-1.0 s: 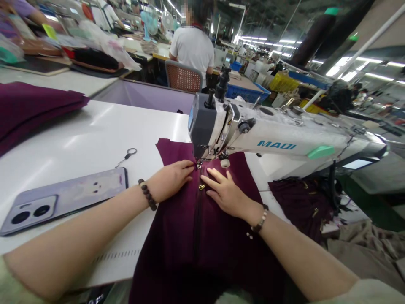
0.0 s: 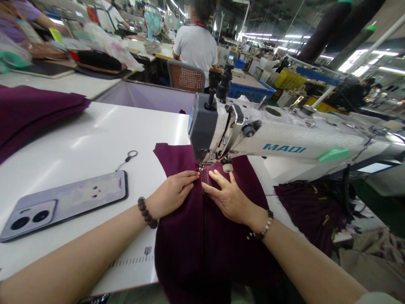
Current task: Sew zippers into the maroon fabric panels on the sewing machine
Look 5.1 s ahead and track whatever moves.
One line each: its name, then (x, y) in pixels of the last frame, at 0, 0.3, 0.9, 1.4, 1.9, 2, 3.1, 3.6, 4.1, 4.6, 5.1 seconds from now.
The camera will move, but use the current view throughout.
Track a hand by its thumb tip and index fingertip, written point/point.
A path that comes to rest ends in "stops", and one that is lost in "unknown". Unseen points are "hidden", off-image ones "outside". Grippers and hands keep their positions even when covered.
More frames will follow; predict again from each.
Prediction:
maroon fabric panel with gold-pull zipper: (206, 230) (207, 229) (209, 227) (207, 224) (207, 222) (208, 222) (207, 223) (210, 251) (236, 216) (236, 215) (226, 235)
left hand: (193, 181)/(201, 177) (196, 190)/(203, 184) (196, 193)/(205, 186) (194, 191)/(204, 186) (194, 192)/(205, 185) (194, 192)/(205, 185) (198, 187)/(205, 182) (171, 270)/(191, 273) (196, 243)/(201, 238) (216, 262)/(209, 269) unknown
right hand: (213, 195)/(200, 185) (214, 196)/(202, 185) (216, 194)/(204, 182) (214, 193)/(204, 181) (215, 192)/(204, 180) (214, 192)/(204, 179) (214, 190)/(203, 180) outside/(209, 249) (241, 270)/(226, 236) (241, 271)/(228, 241) (242, 300)/(212, 257)

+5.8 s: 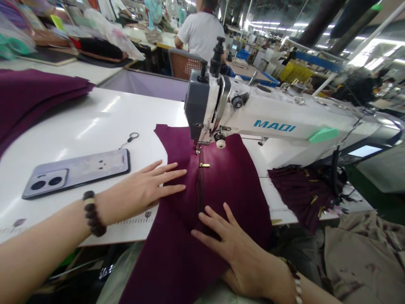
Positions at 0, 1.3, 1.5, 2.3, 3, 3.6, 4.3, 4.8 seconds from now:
maroon fabric panel with gold-pull zipper: (206, 207) (208, 208) (207, 206) (205, 201) (206, 194) (204, 194) (203, 171) (203, 156)
left hand: (159, 186)/(183, 188) (199, 212)/(200, 191) (198, 213)/(201, 193) (200, 206)/(200, 188) (199, 197)/(200, 178) (193, 213)/(200, 191) (195, 193)/(200, 175) (195, 177)/(199, 164)
right hand: (210, 272)/(191, 234) (206, 176)/(200, 165) (206, 178)/(201, 165) (202, 171)/(200, 158) (201, 159)/(200, 149) (207, 191)/(201, 174) (205, 174)/(202, 159) (203, 161)/(201, 150)

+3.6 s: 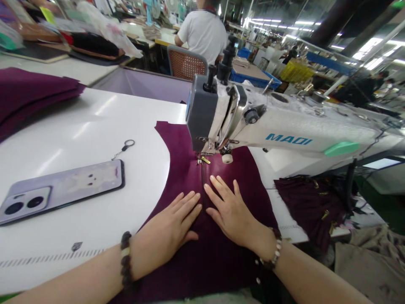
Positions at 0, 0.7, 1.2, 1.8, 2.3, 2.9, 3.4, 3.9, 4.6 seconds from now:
maroon fabric panel with gold-pull zipper: (208, 211) (206, 183) (206, 166) (207, 156) (202, 167) (200, 167) (235, 186) stops
left hand: (195, 233)/(204, 207) (198, 209)/(203, 188) (198, 191)/(202, 175) (196, 180)/(203, 174) (196, 173)/(200, 169) (191, 169)/(199, 167) (198, 183)/(196, 167) (207, 192)/(196, 169) (203, 188)/(196, 168)
right hand: (211, 207)/(204, 187) (209, 187)/(205, 170) (206, 173)/(204, 160) (206, 166)/(206, 165) (212, 163)/(203, 162) (208, 162)/(207, 162) (207, 185)/(207, 171) (209, 177)/(206, 164) (207, 176)/(203, 163)

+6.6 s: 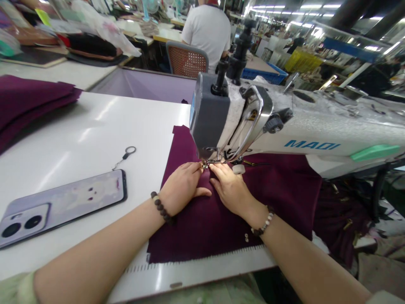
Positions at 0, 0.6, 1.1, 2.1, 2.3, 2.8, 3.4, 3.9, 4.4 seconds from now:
maroon fabric panel with gold-pull zipper: (244, 187) (239, 186) (234, 235) (236, 237) (235, 231) (236, 203) (238, 200) stops
left hand: (210, 194)/(202, 173) (209, 191)/(204, 170) (201, 256)/(197, 214) (200, 253)/(198, 208) (200, 233)/(199, 199) (206, 206)/(201, 183) (202, 202)/(203, 182) stops
right hand: (213, 179)/(208, 167) (213, 177)/(209, 166) (211, 249)/(208, 219) (207, 231)/(206, 207) (209, 220)/(208, 198) (214, 196)/(211, 179) stops

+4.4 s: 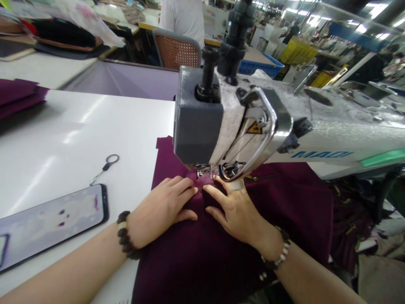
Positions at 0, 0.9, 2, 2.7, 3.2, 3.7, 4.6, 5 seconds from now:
maroon fabric panel with gold-pull zipper: (235, 211) (222, 243) outside outside (171, 292) (180, 280) (187, 286) (187, 288)
left hand: (197, 215)/(196, 193) (168, 201)/(164, 176) outside/(71, 263) outside/(78, 260) unknown
right hand: (209, 207)/(204, 188) (242, 250)/(231, 219) (212, 275)/(206, 239) (271, 239)/(263, 229) (269, 253)/(252, 240) (264, 253)/(246, 239) (262, 256)/(247, 240) (262, 257)/(247, 240)

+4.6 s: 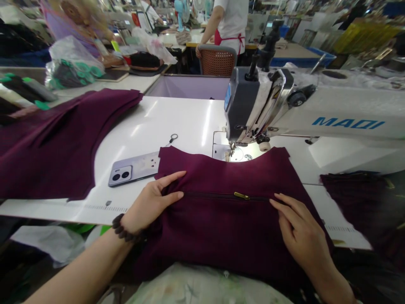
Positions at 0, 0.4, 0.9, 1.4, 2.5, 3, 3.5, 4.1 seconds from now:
maroon fabric panel with gold-pull zipper: (221, 213) (221, 214) (222, 214) (244, 192) (238, 191) (262, 185) (263, 180) (265, 179)
left hand: (187, 191)/(185, 172) (186, 192)/(185, 173) (186, 192)/(185, 174) (200, 168)/(205, 151) (208, 183)/(206, 163) (235, 184)/(232, 165) (231, 181)/(229, 160) (232, 179)/(228, 160)
right hand: (283, 214)/(269, 201) (283, 214)/(270, 201) (281, 214)/(270, 201) (300, 184)/(292, 172) (299, 172)/(302, 156) (296, 149)/(292, 138) (244, 173)/(237, 160) (238, 169)/(233, 157)

